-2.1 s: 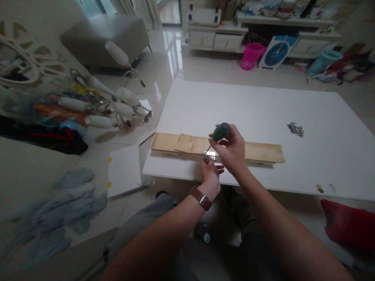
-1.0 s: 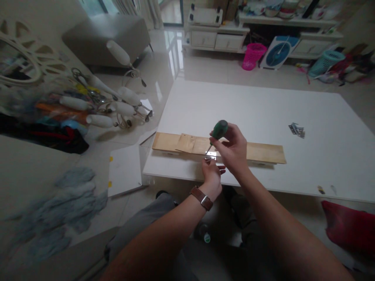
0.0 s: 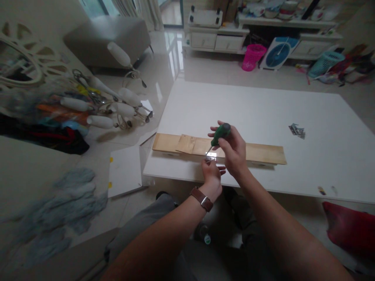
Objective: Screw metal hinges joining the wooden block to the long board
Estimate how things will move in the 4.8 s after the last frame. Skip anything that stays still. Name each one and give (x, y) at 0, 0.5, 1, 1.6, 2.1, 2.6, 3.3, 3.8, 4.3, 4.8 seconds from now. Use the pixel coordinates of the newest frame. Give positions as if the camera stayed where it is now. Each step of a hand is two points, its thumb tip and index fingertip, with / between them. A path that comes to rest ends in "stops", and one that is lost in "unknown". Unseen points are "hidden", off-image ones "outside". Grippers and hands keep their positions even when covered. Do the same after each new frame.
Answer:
green-handled screwdriver: (220, 134) (219, 134) (222, 135) (270, 138) (258, 154) (256, 152) (274, 147) (274, 150) (259, 147) (271, 143)
small dark screw: hidden hidden hidden (242, 170) (242, 170) (242, 170) (235, 171) stops
left hand: (217, 160)/(213, 158) (217, 159)/(213, 158) (217, 159)/(213, 157) (221, 165)/(217, 162) (226, 167)/(222, 163) (229, 172)/(230, 165) (236, 176)/(239, 174) (241, 176)/(236, 180) (237, 175)/(232, 180) (227, 165)/(227, 160)
right hand: (216, 139)/(216, 123) (212, 139)/(219, 127) (212, 139)/(218, 129) (256, 138)/(266, 132) (251, 156)/(252, 154) (248, 155)/(249, 150) (261, 148)/(268, 141) (263, 149)/(270, 143) (248, 152)/(253, 137) (260, 143)/(271, 132)

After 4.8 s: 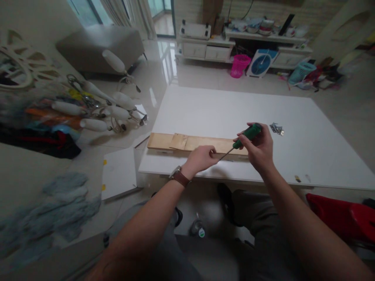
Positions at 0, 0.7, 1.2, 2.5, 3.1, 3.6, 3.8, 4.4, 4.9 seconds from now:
green-handled screwdriver: (247, 135) (249, 124) (251, 118) (244, 120) (239, 123) (232, 125) (230, 125) (223, 128) (218, 131)
small wooden block: (179, 141) (181, 141) (213, 173) (204, 163) stops
small dark screw: (219, 160) (211, 148) (214, 139) (213, 143) (212, 146) (213, 148) (212, 148) (210, 150) (209, 152)
left hand: (215, 159)/(215, 154) (187, 148)/(181, 129) (216, 169)/(209, 160) (202, 162)/(193, 155) (199, 157)/(195, 155) (200, 154)/(199, 156) stops
right hand: (238, 135)/(247, 126) (239, 121)/(253, 115) (241, 115)/(253, 111) (236, 117)/(245, 111) (230, 120)/(238, 114) (222, 125)/(230, 116) (220, 127)/(227, 118) (213, 133)/(220, 121) (213, 139)/(214, 121)

